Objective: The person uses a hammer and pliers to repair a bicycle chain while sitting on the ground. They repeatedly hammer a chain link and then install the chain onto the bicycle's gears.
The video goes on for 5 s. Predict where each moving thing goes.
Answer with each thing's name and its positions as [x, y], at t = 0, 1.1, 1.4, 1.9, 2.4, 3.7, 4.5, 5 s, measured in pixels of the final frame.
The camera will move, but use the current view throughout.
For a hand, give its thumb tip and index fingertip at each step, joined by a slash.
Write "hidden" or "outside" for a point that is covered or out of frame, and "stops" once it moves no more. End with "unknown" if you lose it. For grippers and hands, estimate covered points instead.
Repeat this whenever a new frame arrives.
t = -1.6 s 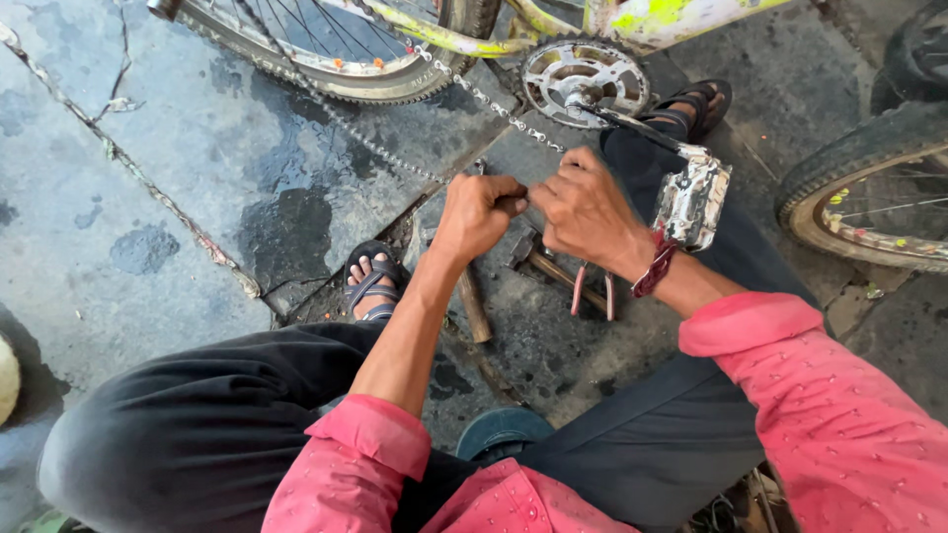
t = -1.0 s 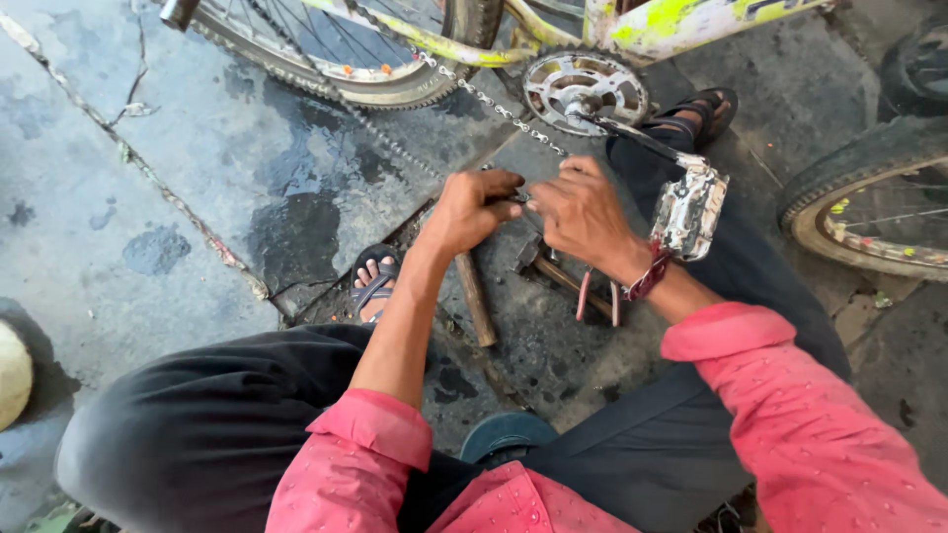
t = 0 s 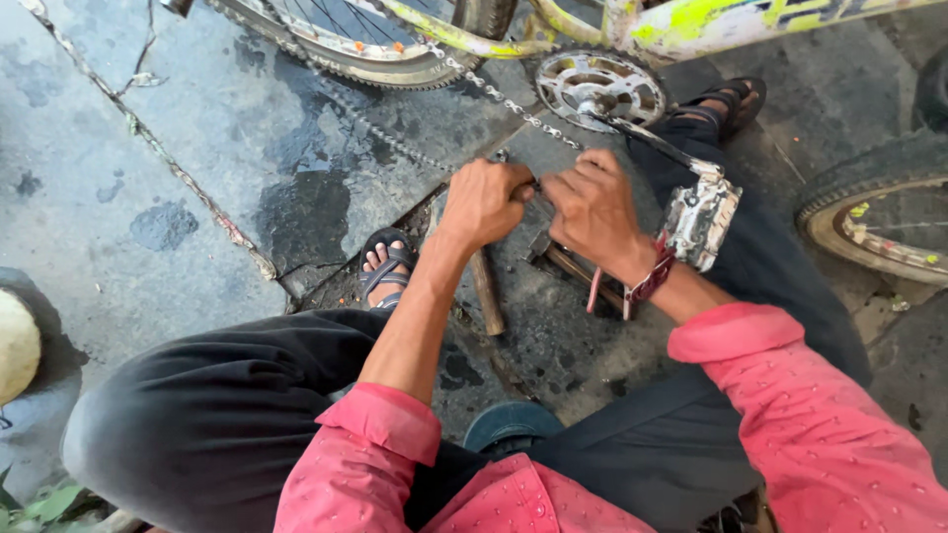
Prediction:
metal bicycle chain: [507, 102] [432, 136] [430, 137] [436, 151] [433, 154] [429, 161] [408, 153] [399, 143]
red-handled pliers: [607, 289] [620, 272] [568, 289] [530, 253] [528, 256] [524, 265] [520, 259] [498, 240]
left hand: [525, 193]/[527, 187] [483, 224]/[482, 211] [485, 223]/[489, 211] [494, 230]/[490, 212] [493, 235]/[487, 213] [500, 249]/[490, 240] [495, 236]/[481, 220] [504, 261]/[527, 257]
right hand: [564, 204]/[553, 190] [612, 264]/[615, 273] [565, 284]/[562, 275] [536, 293]/[528, 237] [544, 292]/[523, 239] [539, 302]/[526, 275] [538, 296]/[541, 278] [502, 261]/[516, 266]

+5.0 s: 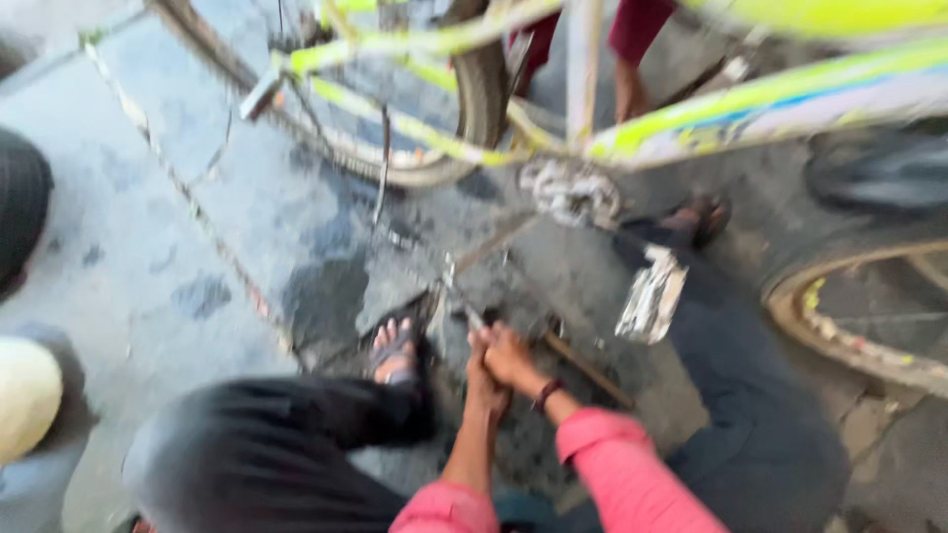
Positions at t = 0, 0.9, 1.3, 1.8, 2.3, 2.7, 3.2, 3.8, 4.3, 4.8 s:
metal bicycle chain: [388, 230] [410, 233] [413, 230] [401, 239] [425, 236] [441, 235] [437, 235] [431, 228] [435, 228] [407, 237]
red-handled pliers: [474, 315] [477, 331] [482, 330] [503, 316] [504, 330] [508, 332] [505, 341] [499, 329] stops
left hand: [478, 334]/[500, 331] [493, 361]/[499, 358] [498, 360]/[502, 360] [459, 298]/[441, 285] [468, 312]/[482, 278] [458, 323]/[487, 291] [466, 321]/[489, 294] [498, 347]/[514, 348] [509, 357]/[517, 361] [485, 327]/[488, 323]
right hand: [479, 335]/[493, 340] [484, 356]/[495, 359] [486, 355]/[493, 359] [510, 346]/[527, 341] [518, 359]/[529, 341] [526, 361]/[532, 343] [516, 368]/[530, 368] [509, 351]/[515, 354] [504, 367]/[509, 361] [507, 357]/[514, 350]

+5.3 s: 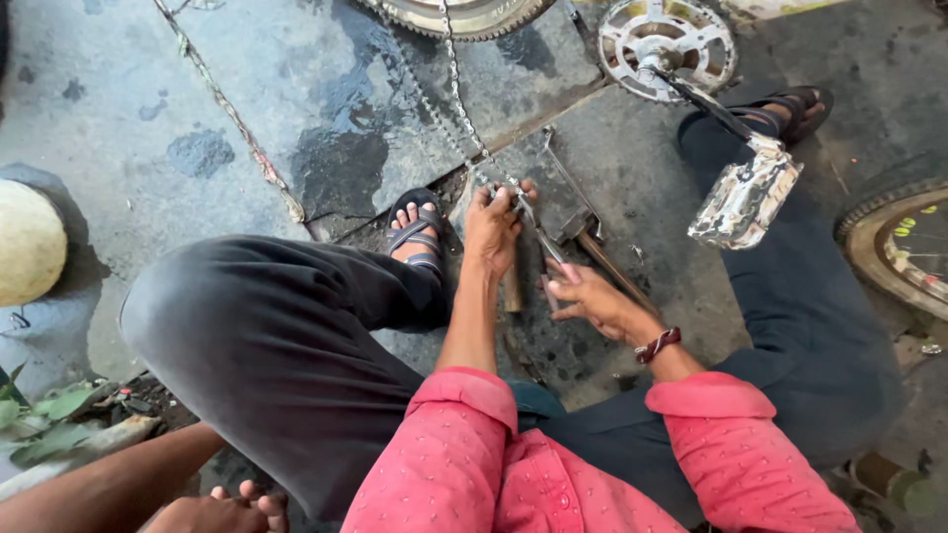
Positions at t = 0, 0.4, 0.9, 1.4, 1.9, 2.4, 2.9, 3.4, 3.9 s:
metal bicycle chain: [464, 116] [466, 114] [456, 120] [464, 103] [465, 104] [472, 103] stops
red-handled pliers: [550, 255] [558, 247] [647, 224] [636, 217] stops
left hand: [504, 191]/[504, 185] [507, 185]/[505, 179] [496, 206]/[469, 193] [502, 206]/[487, 202] [497, 194]/[493, 205] [489, 164]/[449, 154] [497, 157]/[483, 153] [495, 160]/[491, 164] [493, 163]/[491, 169]
right hand: [551, 286]/[548, 262] [563, 277]/[551, 253] [640, 241]/[650, 238] [517, 183]/[524, 167] [500, 184]/[498, 178] [508, 187]/[507, 180] [511, 185]/[513, 179] [570, 251]/[580, 228] [585, 260]/[599, 242]

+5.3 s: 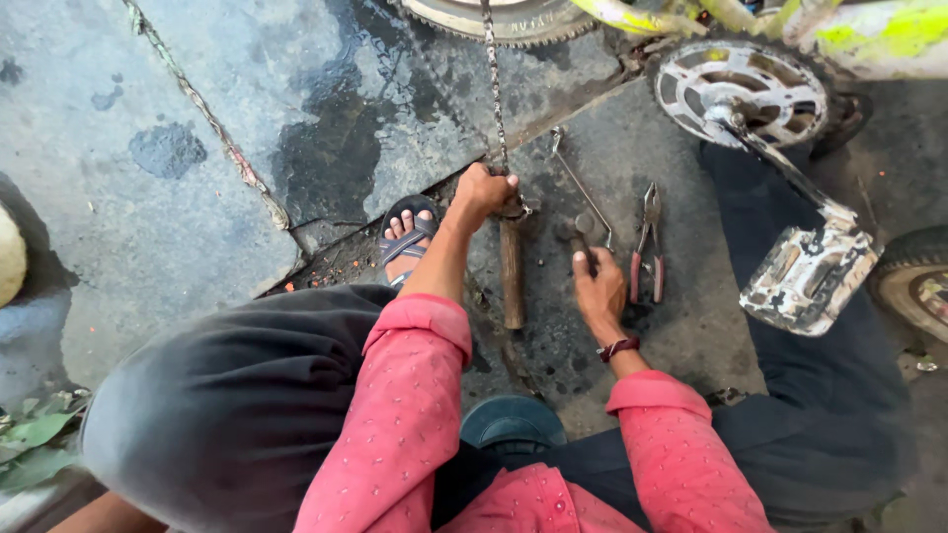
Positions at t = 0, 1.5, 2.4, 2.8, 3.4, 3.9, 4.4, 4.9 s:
wooden-handled hammer: [587, 259] [547, 232] [621, 234] [624, 259] [624, 259] [624, 259] [624, 259] [621, 249]
left hand: [516, 178]/[506, 186] [500, 164]/[488, 160] [500, 166]/[478, 170] [498, 164]/[485, 161] [503, 167]/[485, 174] stops
right hand: [578, 252]/[587, 249] [543, 229]/[549, 212] [617, 238]/[634, 213] [539, 265]/[535, 254] [522, 211]/[522, 196] [520, 209]/[517, 196] [522, 209]/[518, 197] [591, 234]/[625, 217]

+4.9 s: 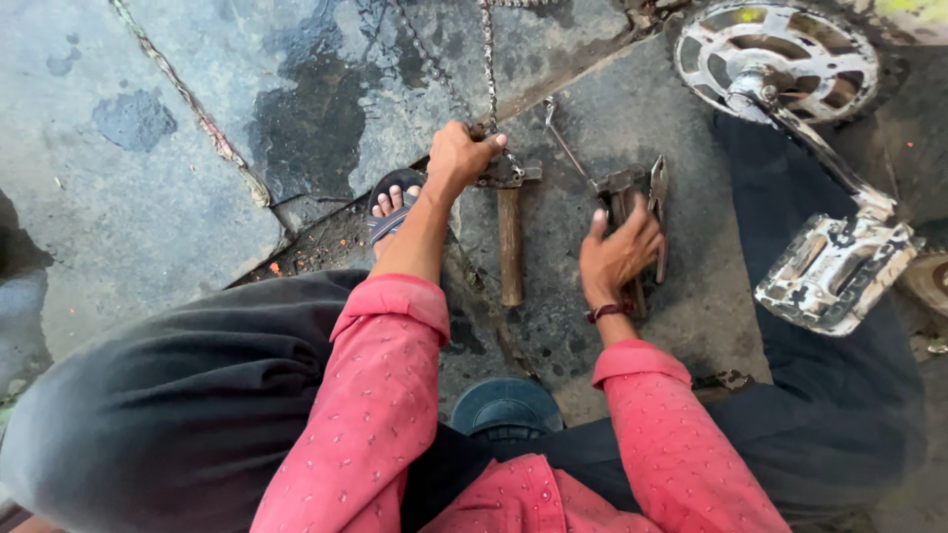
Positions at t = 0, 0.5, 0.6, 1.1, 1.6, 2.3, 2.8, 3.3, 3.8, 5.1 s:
metal bicycle chain: [490, 81] [491, 70] [491, 72] [491, 64] [491, 62] [489, 68] [482, 62] [487, 65] [489, 62] [476, 68]
wooden-handled hammer: [625, 230] [614, 216] [583, 217] [544, 208] [615, 217] [583, 195] [583, 195] [583, 195] [583, 195] [570, 209]
left hand: [502, 139]/[479, 147] [502, 138]/[477, 142] [503, 139]/[476, 141] [502, 140]/[476, 147] [504, 144]/[476, 145] [503, 142]/[477, 151] [504, 142]/[484, 159] [506, 145]/[483, 165] [506, 147]/[480, 167] [496, 135]/[465, 152]
right hand: [594, 212]/[632, 195] [600, 212]/[610, 207] [580, 212]/[585, 207] [543, 210]/[549, 190] [596, 225]/[625, 194] [533, 230]/[525, 188] [523, 178]/[521, 178] [517, 185]/[516, 186] [522, 191]/[522, 190] [569, 213]/[561, 228]

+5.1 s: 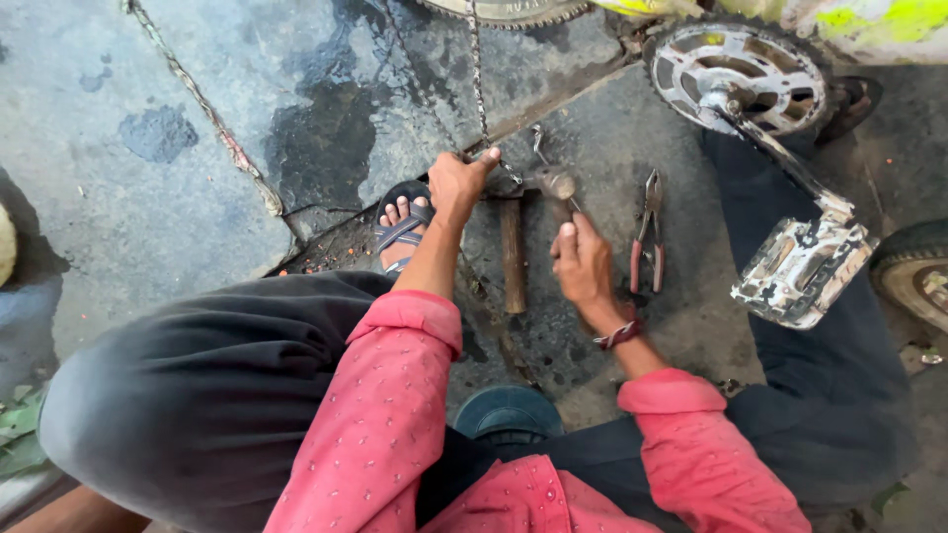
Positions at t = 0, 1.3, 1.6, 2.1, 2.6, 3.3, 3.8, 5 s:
metal bicycle chain: [478, 92] [487, 77] [483, 74] [481, 67] [464, 46] [570, 85] [589, 93] [496, 25]
wooden-handled hammer: [569, 221] [553, 225] [566, 212] [559, 223] [581, 259] [637, 359] stops
left hand: [498, 153]/[468, 169] [502, 155]/[468, 168] [501, 156]/[466, 168] [502, 157]/[464, 169] [493, 156]/[480, 168] [505, 165]/[517, 174] [524, 174]/[481, 159] [594, 279]/[601, 217]
right hand: [568, 223]/[561, 239] [541, 223]/[540, 224] [563, 210]/[558, 215] [555, 241]/[561, 241] [556, 226]/[576, 209] [613, 198]/[614, 205] [678, 218]/[656, 221] [629, 267]/[639, 238]

